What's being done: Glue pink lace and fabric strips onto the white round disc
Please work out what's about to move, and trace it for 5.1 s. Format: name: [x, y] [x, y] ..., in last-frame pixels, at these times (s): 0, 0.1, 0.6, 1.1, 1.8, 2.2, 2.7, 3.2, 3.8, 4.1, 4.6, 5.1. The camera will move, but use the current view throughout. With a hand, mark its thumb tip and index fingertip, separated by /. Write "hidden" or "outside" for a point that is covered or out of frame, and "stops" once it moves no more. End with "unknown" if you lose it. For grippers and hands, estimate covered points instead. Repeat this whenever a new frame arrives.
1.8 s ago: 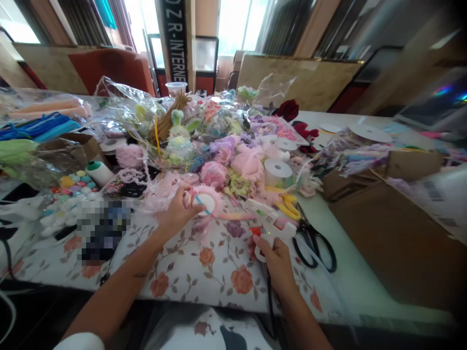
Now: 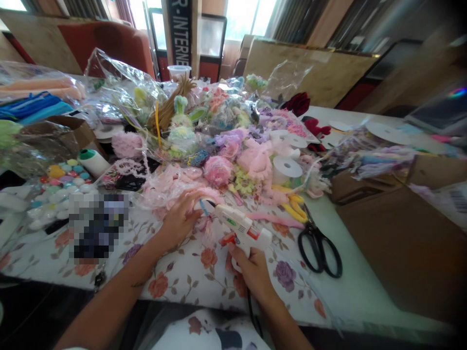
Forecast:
right hand: [227, 241]/[229, 259] [228, 241]/[228, 257] [227, 238]/[223, 246] [227, 238]/[226, 256] [225, 239]/[228, 265] [228, 238]/[229, 263] [226, 239]/[229, 265] [226, 240]/[229, 264] [226, 240]/[227, 259] [224, 243]/[224, 256] [223, 243]/[225, 263] [225, 242]/[227, 265]

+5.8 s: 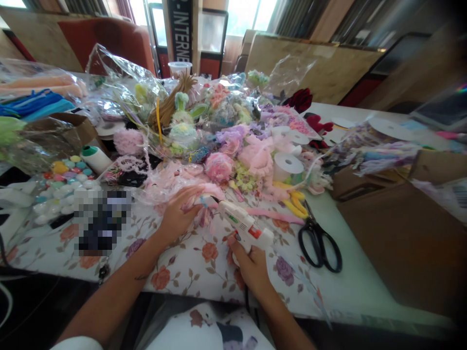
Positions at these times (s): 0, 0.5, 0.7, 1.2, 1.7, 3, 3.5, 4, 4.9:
white round disc with pink lace: [205, 201] [205, 202] [205, 202] [206, 202] [206, 201] [202, 198] [202, 198] [203, 197] [191, 196]
white hot glue gun: [242, 222] [243, 221] [241, 220] [242, 219] [243, 219] [371, 229] [365, 229] [357, 229] [357, 229]
left hand: [204, 204]/[204, 188] [203, 204]/[203, 188] [204, 204]/[204, 188] [204, 204]/[204, 188] [204, 204]/[204, 188] [201, 199]/[194, 181] [202, 201]/[199, 183] [201, 201]/[197, 182] [189, 198]/[187, 177]
right hand: [230, 235]/[231, 256] [229, 234]/[231, 257] [227, 234]/[231, 259] [229, 233]/[231, 256] [231, 232]/[230, 254] [352, 234]/[351, 237] unknown

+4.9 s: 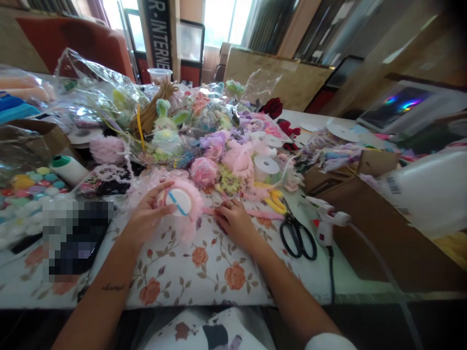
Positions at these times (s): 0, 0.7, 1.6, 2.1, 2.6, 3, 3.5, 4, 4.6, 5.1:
white round disc with pink lace: [178, 202] [189, 232] [194, 217] [199, 216] [201, 235] stops
pink and yellow fuzzy strip: [248, 211] [246, 209] [205, 226] [230, 217] [220, 218] [217, 219] [213, 221] [212, 220] [214, 221] [217, 222]
left hand: [176, 205]/[173, 183] [187, 233]/[196, 212] [192, 220]/[195, 197] [199, 218]/[205, 197] [197, 237]/[210, 214] [197, 238]/[213, 213] [197, 238]/[212, 214] [198, 236]/[210, 209] [199, 233]/[209, 209] [202, 236]/[211, 209]
right hand: [218, 215]/[216, 215] [216, 215]/[218, 216] [218, 215]/[221, 219] [232, 206]/[234, 210] [214, 215]/[219, 220] [211, 217]/[212, 223] [209, 218]/[209, 223] [209, 219]/[209, 222] [209, 220]/[212, 225] [214, 220]/[214, 224]

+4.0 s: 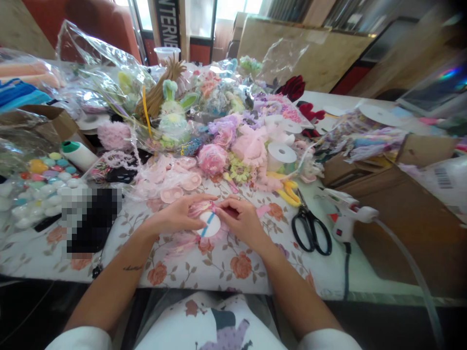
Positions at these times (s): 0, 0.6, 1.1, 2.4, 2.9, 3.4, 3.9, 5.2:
white round disc with pink lace: [209, 224] [209, 223] [210, 225] [210, 222] [209, 219] [208, 213] [209, 212] [211, 209]
pink and yellow fuzzy strip: [218, 210] [219, 210] [221, 211] [222, 211] [224, 212] [224, 208] [222, 204] [225, 202]
left hand: [204, 224]/[217, 198] [206, 222]/[217, 198] [209, 225]/[218, 198] [208, 223]/[216, 198] [209, 220]/[213, 194] [209, 214]/[211, 190] [208, 211]/[210, 190] [212, 209]/[210, 186]
right hand: [216, 208]/[216, 211] [216, 209]/[219, 215] [221, 210]/[221, 214] [220, 209]/[221, 210] [223, 211]/[225, 213] [224, 210]/[226, 206] [226, 205]/[222, 207] [225, 206]/[225, 210]

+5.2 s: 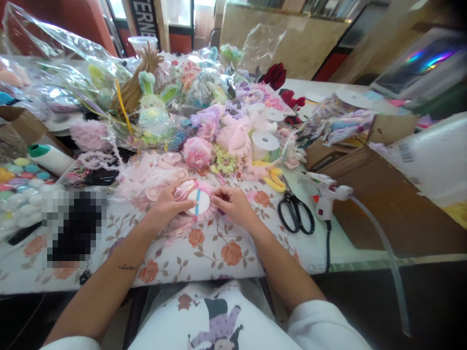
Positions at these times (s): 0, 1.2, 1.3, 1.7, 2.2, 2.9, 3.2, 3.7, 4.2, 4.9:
white round disc with pink lace: [198, 202] [200, 204] [200, 204] [197, 201] [195, 196] [201, 203] [199, 200] [194, 195] [192, 190] [192, 188]
pink and yellow fuzzy strip: [212, 193] [213, 197] [213, 197] [210, 194] [213, 193] [211, 192] [210, 189] [214, 186] [212, 182] [211, 181]
left hand: [199, 201]/[196, 179] [199, 204]/[198, 179] [198, 205]/[198, 179] [199, 205]/[196, 177] [199, 205]/[197, 177] [201, 207]/[199, 178] [198, 202]/[194, 174] [194, 195]/[185, 170] [192, 191]/[181, 169] [193, 190]/[180, 168]
right hand: [211, 198]/[212, 202] [211, 193]/[212, 196] [211, 194]/[212, 196] [212, 196]/[210, 197] [217, 197]/[213, 198] [214, 192]/[211, 195] [217, 191]/[212, 190] [208, 195]/[201, 181] [210, 194]/[203, 182] [207, 197]/[205, 183]

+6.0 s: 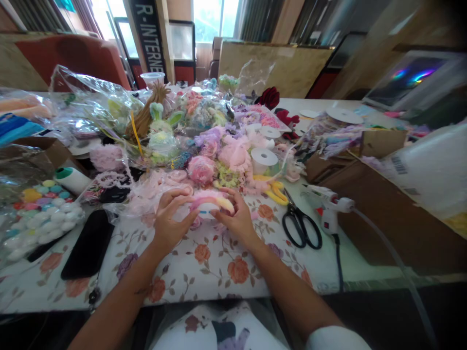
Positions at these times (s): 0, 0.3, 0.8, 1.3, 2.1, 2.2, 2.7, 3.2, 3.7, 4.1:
white round disc with pink lace: [208, 208] [210, 209] [207, 216] [210, 207] [211, 206] [211, 206] [211, 206] [211, 211] [216, 202] [210, 205]
pink and yellow fuzzy strip: [215, 198] [219, 197] [217, 203] [219, 195] [220, 194] [220, 194] [220, 194] [220, 197] [225, 190] [219, 194]
left hand: [198, 210]/[195, 199] [206, 219]/[205, 196] [206, 230]/[207, 201] [207, 217]/[201, 197] [207, 217]/[197, 198] [207, 217]/[198, 199] [206, 218]/[199, 201] [184, 198]/[180, 195] [182, 199]/[183, 214] [195, 202]/[196, 203]
right hand: [212, 210]/[220, 189] [215, 208]/[222, 189] [212, 215]/[217, 193] [214, 209]/[223, 191] [215, 207]/[222, 193] [216, 208]/[221, 194] [215, 207]/[220, 195] [215, 208]/[220, 190] [222, 199]/[225, 190] [215, 205]/[223, 190]

